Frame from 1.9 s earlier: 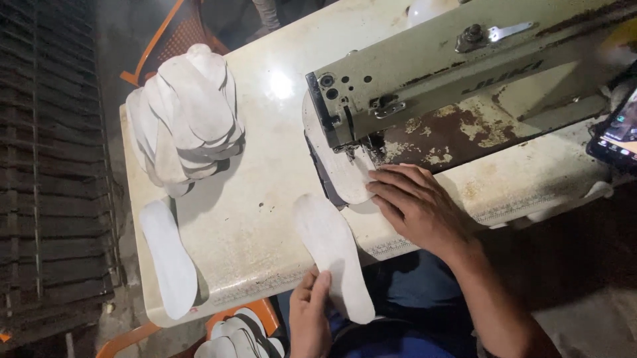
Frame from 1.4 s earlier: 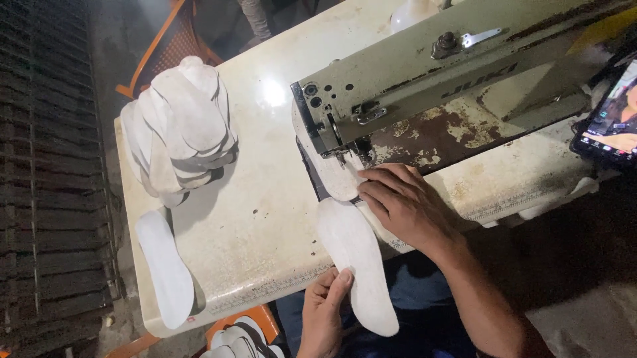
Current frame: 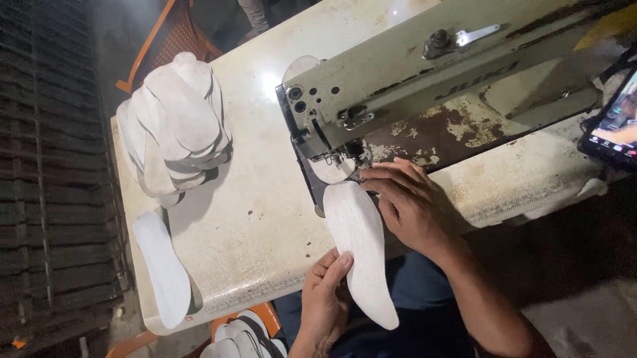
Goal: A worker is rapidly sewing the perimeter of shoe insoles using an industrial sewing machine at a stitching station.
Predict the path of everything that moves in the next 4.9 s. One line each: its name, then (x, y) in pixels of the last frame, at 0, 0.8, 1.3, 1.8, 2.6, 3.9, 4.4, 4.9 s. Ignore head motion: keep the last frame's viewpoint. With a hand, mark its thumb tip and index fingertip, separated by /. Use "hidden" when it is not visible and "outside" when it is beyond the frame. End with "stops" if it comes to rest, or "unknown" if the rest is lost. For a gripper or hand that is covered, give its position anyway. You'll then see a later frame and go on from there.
white fabric insole: (329, 167) (322, 160) (322, 160) (300, 62) (262, 94) (186, 114) stops
white fabric insole: (359, 249) (356, 231) (351, 213) (354, 211) (347, 209) (328, 179) (310, 169) (325, 154)
left hand: (349, 254)/(361, 242) (346, 232)/(355, 224) (299, 189)/(304, 191) (292, 104)/(283, 100) (276, 102)/(265, 84) (91, 200)/(51, 182) outside outside
right hand: (381, 190)/(364, 184) (381, 198)/(362, 192) (378, 206)/(353, 205) (378, 214)/(352, 204) (370, 211)/(349, 207) (360, 208)/(345, 195) (359, 203)/(350, 203) (382, 202)/(367, 183)

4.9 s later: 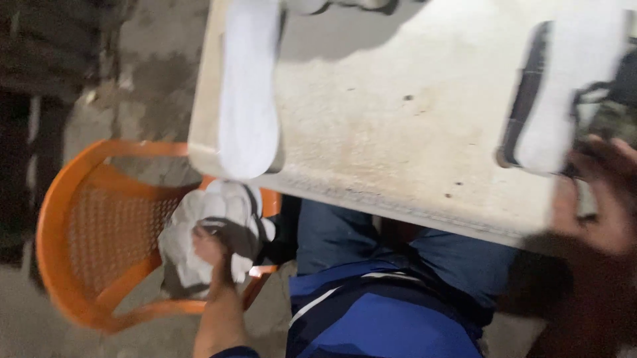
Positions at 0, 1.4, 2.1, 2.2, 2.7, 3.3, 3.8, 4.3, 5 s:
white fabric insole: (567, 85) outside outside outside outside outside stops
white fabric insole: hidden (439, 188) (555, 233) (557, 239) (572, 239) (593, 235) (590, 234) (588, 228) (592, 220)
left hand: (218, 229)/(198, 219) (415, 199)/(402, 161) (547, 245)/(541, 213) (552, 248)/(543, 214) (566, 249)/(556, 212) (576, 240)/(567, 203) (582, 247)/(573, 208) (579, 239)/(568, 203) (578, 232)/(570, 196)
right hand: (569, 186)/(575, 155) (627, 185)/outside outside outside outside outside/(634, 181) (632, 200)/(634, 176) (633, 199)/(633, 175) outside

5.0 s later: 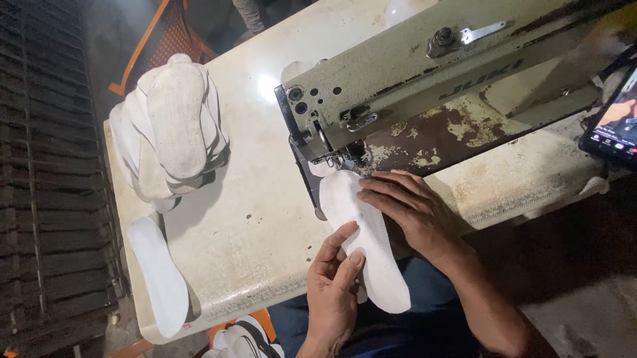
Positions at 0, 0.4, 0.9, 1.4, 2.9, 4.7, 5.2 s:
white fabric insole: (322, 167) (322, 167) (322, 167) (322, 167) (192, 45) (172, 131) (172, 131)
white fabric insole: (364, 240) (363, 235) (361, 227) (355, 218) (347, 214) (315, 193) (313, 183)
left hand: (359, 254)/(355, 228) (359, 248)/(355, 222) (357, 240)/(354, 217) (286, 151)/(284, 141) (207, 86)/(178, 64) unknown
right hand: (378, 206)/(359, 194) (378, 206)/(360, 193) (373, 211)/(355, 200) (377, 211)/(355, 207) (371, 217)/(350, 207) (355, 213)/(337, 208) (350, 221)/(335, 216)

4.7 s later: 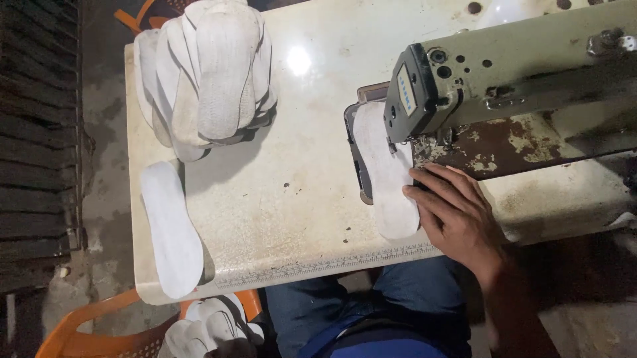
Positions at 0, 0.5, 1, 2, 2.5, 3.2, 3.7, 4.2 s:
white fabric insole: (383, 171) (386, 160) (391, 157) (408, 157) (408, 155) (402, 148) (402, 148) (357, 45)
white fabric insole: hidden hidden hidden (406, 267) (424, 243) (428, 229) (424, 216) (419, 209)
right hand: (418, 200)/(401, 191) (414, 206)/(400, 199) (421, 204)/(411, 192) (434, 198)/(425, 179) (430, 203)/(423, 190) stops

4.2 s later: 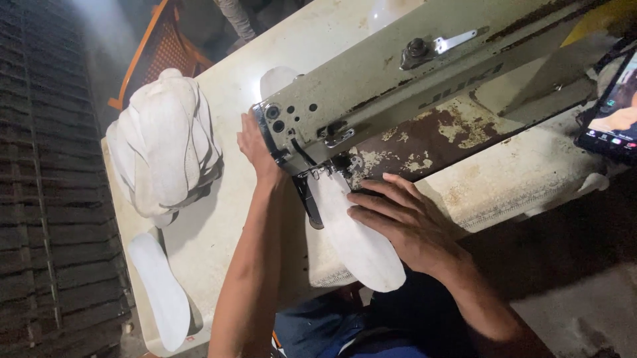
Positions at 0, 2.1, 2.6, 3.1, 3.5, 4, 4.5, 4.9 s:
white fabric insole: (277, 84) (164, 142) stops
white fabric insole: (353, 231) (329, 200) (324, 190) (322, 184) (323, 185) (327, 186) stops
white fabric insole: hidden hidden hidden (158, 356) (334, 300) (352, 285) (355, 269) (365, 271)

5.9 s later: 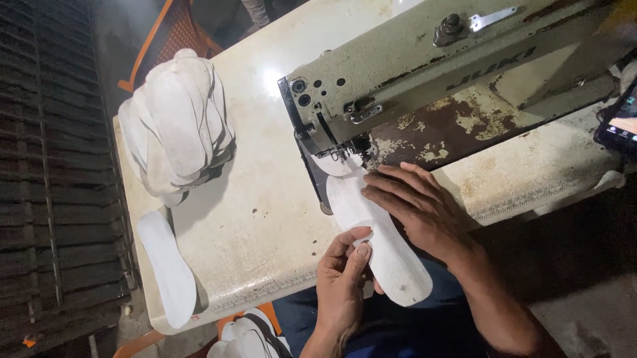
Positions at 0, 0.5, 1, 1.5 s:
white fabric insole: (336, 162) (336, 162) (336, 162) (297, 61)
white fabric insole: (376, 237) (371, 223) (368, 217) (368, 210)
left hand: (366, 246)/(370, 231) (340, 240)/(345, 231) (288, 140)/(287, 143) (293, 119)/(289, 126)

